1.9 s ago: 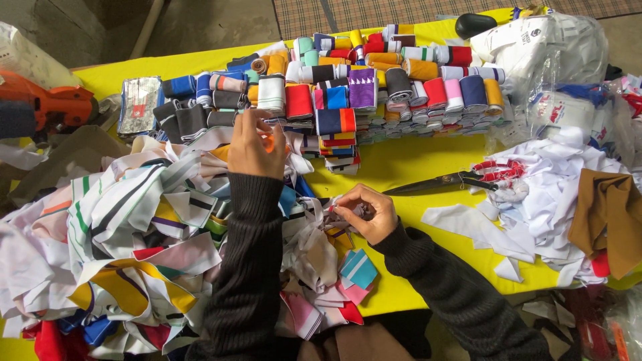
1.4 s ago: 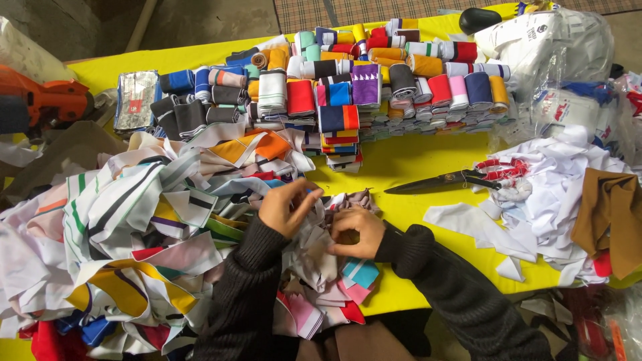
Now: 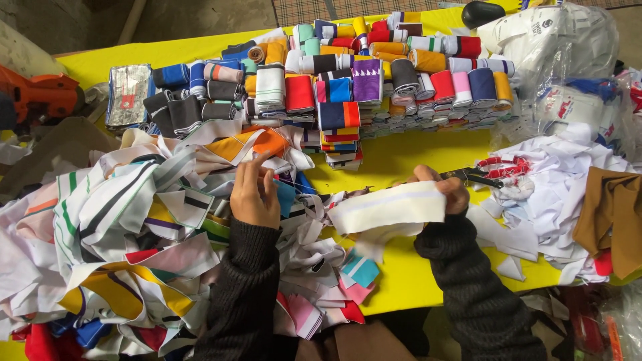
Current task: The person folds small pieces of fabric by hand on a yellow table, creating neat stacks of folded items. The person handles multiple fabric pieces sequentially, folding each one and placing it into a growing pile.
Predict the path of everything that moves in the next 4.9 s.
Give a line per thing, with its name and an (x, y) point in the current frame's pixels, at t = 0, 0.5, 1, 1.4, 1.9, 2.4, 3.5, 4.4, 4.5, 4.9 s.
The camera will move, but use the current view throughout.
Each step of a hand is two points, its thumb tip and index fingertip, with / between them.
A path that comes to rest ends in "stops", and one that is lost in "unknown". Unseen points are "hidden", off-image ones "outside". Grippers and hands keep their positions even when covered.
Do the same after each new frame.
white and yellow fabric strip with purple stripe: (387, 210) (369, 205) (373, 191) (349, 187) (392, 197) (412, 216) (387, 235) (376, 188) (373, 185) (372, 198)
left hand: (263, 169)/(267, 157) (348, 225)/(350, 224) (371, 232)/(361, 236) (361, 216)/(352, 207) (351, 220)/(356, 217) (352, 217)/(350, 224) (357, 215)/(355, 213) (324, 203)/(325, 201) (322, 199)/(312, 185) (342, 207)/(341, 185)
right hand: (440, 185)/(434, 193) (417, 213)/(388, 191) (467, 190)/(404, 143) (457, 197)/(371, 170) (477, 182)/(442, 204) (501, 172)/(464, 226) (422, 246)/(411, 216) (433, 182)/(427, 166) (422, 180)/(417, 162) (425, 186)/(368, 143)

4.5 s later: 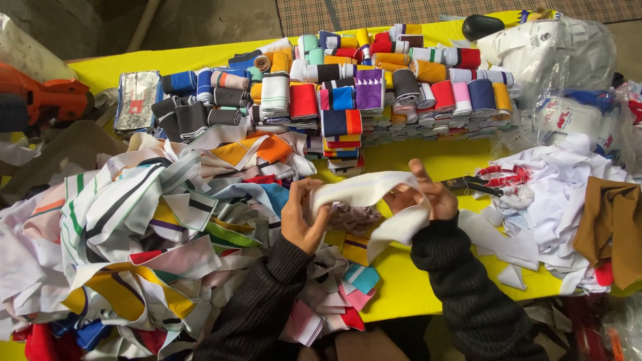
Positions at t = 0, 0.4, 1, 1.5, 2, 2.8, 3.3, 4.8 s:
white and yellow fabric strip with purple stripe: (375, 191) (375, 203) (363, 206) (354, 216) (351, 210) (337, 209) (332, 209) (330, 199)
left hand: (325, 204)/(316, 190) (346, 211)/(345, 190) (363, 230)/(347, 203) (352, 233)/(350, 241) (333, 217)/(339, 230) (323, 200)/(333, 207) (324, 197)/(335, 200) (327, 207)/(332, 188)
right hand: (423, 186)/(418, 169) (426, 192)/(371, 150) (430, 200)/(363, 156) (353, 226)/(344, 206) (374, 182)/(367, 178) (345, 222)/(331, 220) (340, 228)/(328, 223) (340, 218)/(332, 219)

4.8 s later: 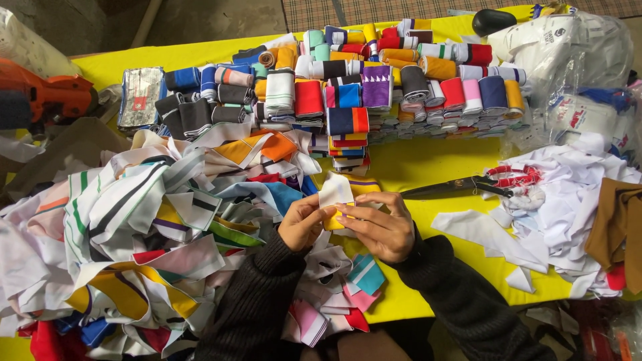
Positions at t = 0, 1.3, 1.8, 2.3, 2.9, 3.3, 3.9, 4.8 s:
left hand: (333, 208)/(339, 189) (333, 199)/(340, 189) (327, 196)/(336, 187) (347, 207)/(346, 186) (331, 195)/(336, 178) (334, 198)/(331, 179) stops
right hand: (347, 222)/(339, 223) (342, 223)/(348, 205) (344, 229)/(340, 225) (355, 207)/(352, 200) (352, 209)/(356, 194) (345, 213)/(347, 193) (349, 209)/(347, 200) (350, 220)/(343, 216)

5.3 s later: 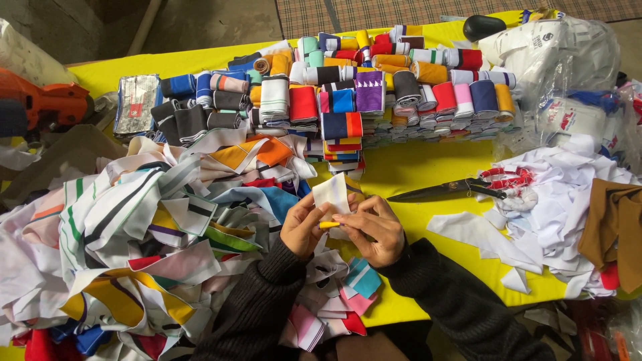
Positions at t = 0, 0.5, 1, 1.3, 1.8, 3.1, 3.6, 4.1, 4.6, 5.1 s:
left hand: (326, 206)/(328, 185) (338, 209)/(342, 190) (325, 200)/(328, 184) (331, 207)/(327, 184) (329, 203)/(324, 183) (337, 207)/(335, 187) (327, 201)/(323, 182) (325, 201)/(322, 180) (333, 201)/(335, 184) (333, 206)/(336, 188)
right hand: (342, 224)/(336, 218) (347, 214)/(344, 208) (346, 214)/(347, 204) (344, 214)/(343, 199) (339, 219)/(335, 207) (348, 210)/(348, 202) (342, 216)/(349, 193) (339, 221)/(340, 197) (340, 230)/(331, 224) (349, 208)/(347, 202)

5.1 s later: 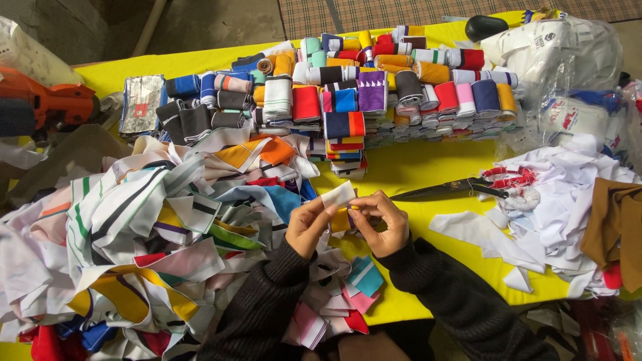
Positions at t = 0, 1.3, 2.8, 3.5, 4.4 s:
white and yellow fabric strip with purple stripe: (339, 205) (327, 200) (343, 203) (338, 202) (331, 205)
left hand: (335, 206)/(339, 188) (322, 199)/(318, 178) (345, 219)/(346, 199) (340, 214)/(339, 193) (331, 207)/(333, 193)
right hand: (352, 208)/(350, 202) (338, 227)/(343, 191) (355, 211)/(353, 206) (354, 213)/(364, 209) (344, 219)/(336, 203)

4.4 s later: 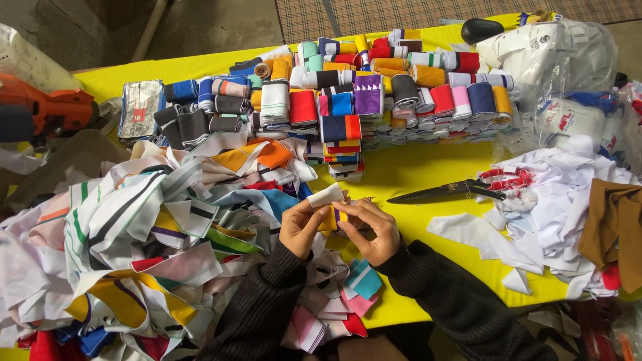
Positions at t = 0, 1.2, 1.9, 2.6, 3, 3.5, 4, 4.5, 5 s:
white and yellow fabric strip with purple stripe: (328, 206) (332, 205) (315, 198) (328, 203) (327, 204) (330, 210) (338, 210) (329, 206) (333, 209)
left hand: (328, 207)/(331, 194) (320, 202)/(332, 188) (315, 193)/(316, 177) (331, 205)/(330, 186) (333, 210)/(325, 190) (339, 214)/(333, 198) (345, 217)/(346, 199) (324, 202)/(327, 190) (331, 208)/(333, 194)
right hand: (340, 219)/(333, 203) (346, 216)/(348, 208) (328, 246)/(337, 193) (343, 219)/(344, 200) (349, 215)/(350, 200) (348, 222)/(338, 216) (355, 215)/(352, 207) (352, 214)/(350, 205) (353, 221)/(338, 219)

